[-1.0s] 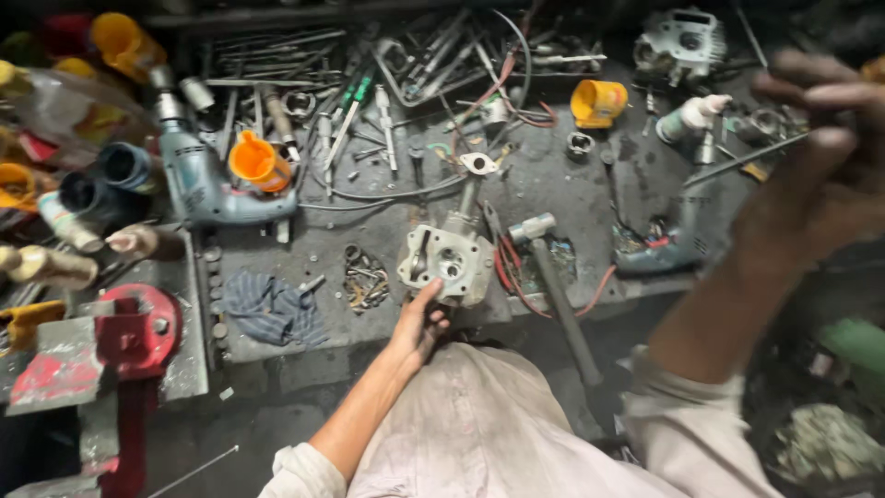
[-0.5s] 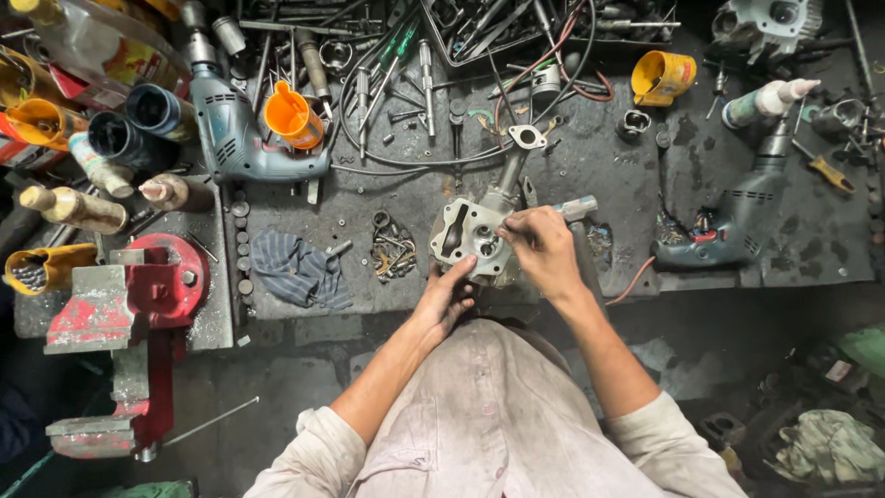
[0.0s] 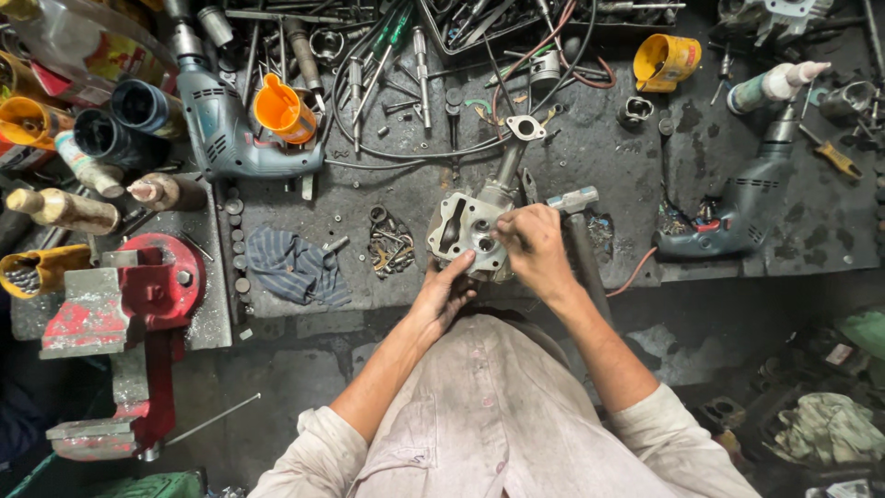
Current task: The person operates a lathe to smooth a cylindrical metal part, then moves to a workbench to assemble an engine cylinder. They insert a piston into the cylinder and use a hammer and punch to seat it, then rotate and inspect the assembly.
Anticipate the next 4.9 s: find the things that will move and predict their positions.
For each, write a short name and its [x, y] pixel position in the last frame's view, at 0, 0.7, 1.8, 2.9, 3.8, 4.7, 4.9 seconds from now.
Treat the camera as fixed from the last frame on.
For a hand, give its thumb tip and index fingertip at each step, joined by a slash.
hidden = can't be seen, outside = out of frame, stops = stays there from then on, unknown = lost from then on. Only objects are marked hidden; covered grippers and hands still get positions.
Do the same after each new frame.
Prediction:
right hand: [494, 234]/[503, 230] [494, 254]/[495, 240] [492, 259]/[491, 240] [485, 270]/[487, 241] [487, 268]/[491, 238] [485, 256]/[489, 235] [482, 259]/[486, 241]

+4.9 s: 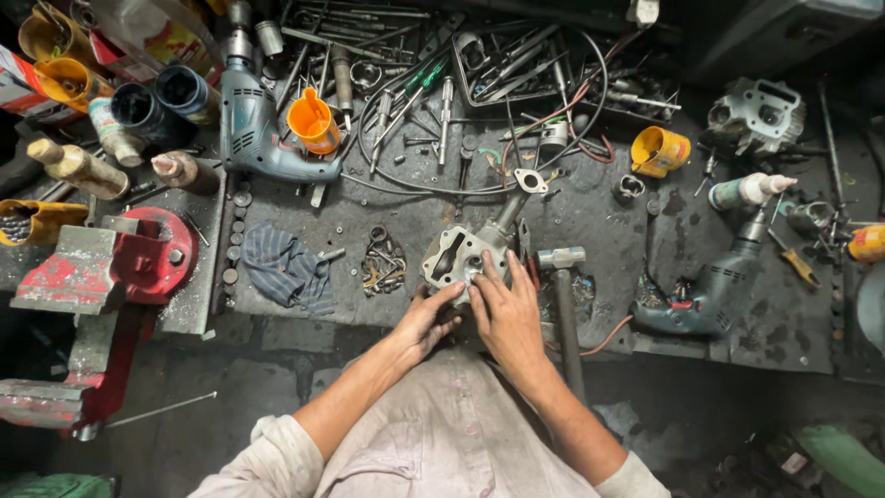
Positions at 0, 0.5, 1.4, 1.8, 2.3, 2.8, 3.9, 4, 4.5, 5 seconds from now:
thin metal engine valve: hidden hidden hidden hidden hidden hidden hidden hidden [643, 221] [620, 205]
left hand: [457, 288]/[446, 278] [457, 289]/[446, 276] [457, 287]/[445, 275] [458, 286]/[450, 274] [455, 288]/[448, 277] [457, 283]/[452, 274] [454, 282]/[447, 276] [453, 282]/[446, 276] [454, 278]/[452, 274] [412, 292]/[406, 270]
right hand: [470, 292]/[477, 277] [469, 291]/[475, 277] [474, 291]/[481, 279] [482, 298]/[481, 279] [469, 291]/[484, 285] [474, 294]/[478, 282] [463, 301]/[473, 277] [468, 295]/[478, 268] [626, 213]/[631, 206] [630, 202]/[636, 181]

